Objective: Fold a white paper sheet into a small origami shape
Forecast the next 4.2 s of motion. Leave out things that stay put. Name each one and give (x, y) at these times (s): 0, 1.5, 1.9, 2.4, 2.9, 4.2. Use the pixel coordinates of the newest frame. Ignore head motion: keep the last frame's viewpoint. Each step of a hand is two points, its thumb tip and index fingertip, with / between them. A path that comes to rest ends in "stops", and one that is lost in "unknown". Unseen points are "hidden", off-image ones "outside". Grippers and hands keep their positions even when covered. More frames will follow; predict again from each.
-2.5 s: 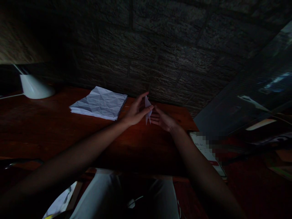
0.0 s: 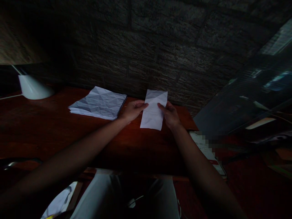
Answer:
folded white paper sheet: (154, 109) (152, 110) (154, 108) (144, 106) (145, 109) (152, 118)
left hand: (149, 104)/(148, 105) (146, 102)/(145, 100) (150, 100)/(152, 96) (141, 97)/(145, 98) (145, 100)/(144, 96) (153, 113)/(154, 105)
right hand: (157, 103)/(159, 100) (159, 102)/(164, 96) (156, 103)/(162, 92) (147, 108)/(145, 105) (152, 104)/(151, 105) (160, 98)/(155, 105)

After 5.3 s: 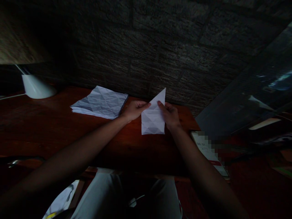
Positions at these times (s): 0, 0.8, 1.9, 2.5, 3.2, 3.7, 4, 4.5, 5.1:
folded white paper sheet: (154, 114) (154, 113) (154, 128) (160, 123) (158, 116) (154, 118) (156, 114) (156, 110) (156, 111)
left hand: (154, 103)/(152, 108) (152, 105)/(151, 108) (157, 116)/(151, 122) (157, 114)/(155, 119) (154, 109)/(152, 114) (154, 110)/(152, 111) (153, 109)/(152, 111) (151, 106)/(151, 109) (152, 103)/(150, 106)
right hand: (157, 100)/(156, 104) (153, 104)/(152, 105) (176, 95)/(175, 97) (166, 99)/(167, 101) (162, 100)/(162, 103) (152, 109)/(152, 109) (155, 105)/(156, 106) stops

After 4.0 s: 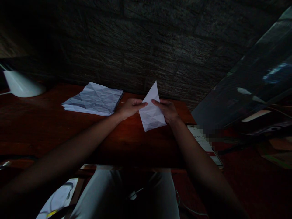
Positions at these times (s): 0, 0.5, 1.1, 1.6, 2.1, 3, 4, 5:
folded white paper sheet: (152, 109) (153, 105) (152, 106) (149, 110) (143, 117) (143, 117) (143, 120) (142, 121)
left hand: (149, 104)/(148, 107) (147, 101)/(147, 105) (147, 98)/(146, 102) (148, 101)/(146, 106) (144, 96)/(141, 104) (141, 93)/(140, 102) (136, 90)/(139, 96) (141, 93)/(141, 96)
right hand: (151, 100)/(152, 101) (153, 98)/(153, 99) (152, 98)/(153, 99) (149, 101)/(149, 101) (143, 106)/(143, 108) (144, 105)/(143, 107) (141, 109)/(141, 111) (141, 110)/(141, 111)

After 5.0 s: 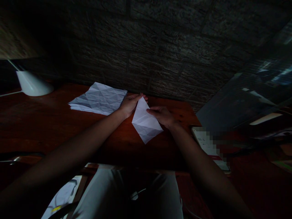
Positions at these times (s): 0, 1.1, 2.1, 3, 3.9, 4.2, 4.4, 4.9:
folded white paper sheet: (146, 121) (152, 125) (159, 122) (155, 116) (154, 111) (149, 117) stops
left hand: (145, 93)/(145, 97) (158, 105)/(150, 113) (158, 109)/(153, 116) (154, 106)/(152, 111) (152, 100)/(150, 104) (151, 99)/(148, 103) (152, 102)/(149, 103) (150, 100)/(146, 106)
right hand: (145, 110)/(145, 112) (159, 93)/(156, 100) (165, 92)/(162, 97) (159, 98)/(159, 102) (153, 103)/(153, 103) (149, 107)/(149, 107) (150, 105)/(150, 107) (153, 102)/(151, 105)

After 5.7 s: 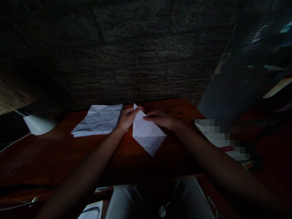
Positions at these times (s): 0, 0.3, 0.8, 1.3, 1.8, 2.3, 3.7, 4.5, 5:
folded white paper sheet: (147, 131) (151, 133) (149, 130) (149, 122) (148, 122) (147, 119) (146, 117) (145, 115) (142, 119)
left hand: (143, 106)/(144, 109) (143, 106)/(144, 108) (135, 100)/(138, 105) (144, 107)/(143, 109) (143, 104)/(143, 110) (139, 104)/(135, 114) (129, 107)/(117, 97) (142, 108)/(140, 109) (136, 104)/(136, 107)
right hand: (142, 118)/(142, 119) (141, 118)/(141, 119) (140, 117)/(141, 120) (142, 109)/(144, 112) (144, 107)/(145, 111) (144, 105)/(146, 109) (154, 112)/(153, 113) (146, 113)/(147, 108) (147, 111)/(146, 110)

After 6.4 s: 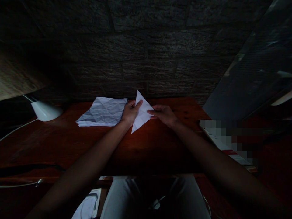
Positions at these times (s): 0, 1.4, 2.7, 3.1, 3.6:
folded white paper sheet: (142, 112) (142, 121) (159, 114) (157, 117) (161, 112)
left hand: (144, 99)/(141, 105) (129, 91)/(134, 97) (151, 115)/(144, 118) (153, 114)/(152, 113) (153, 114)/(148, 119)
right hand: (146, 111)/(148, 110) (148, 118)/(149, 115) (156, 104)/(158, 105) (153, 108)/(155, 108) (157, 102)/(159, 103)

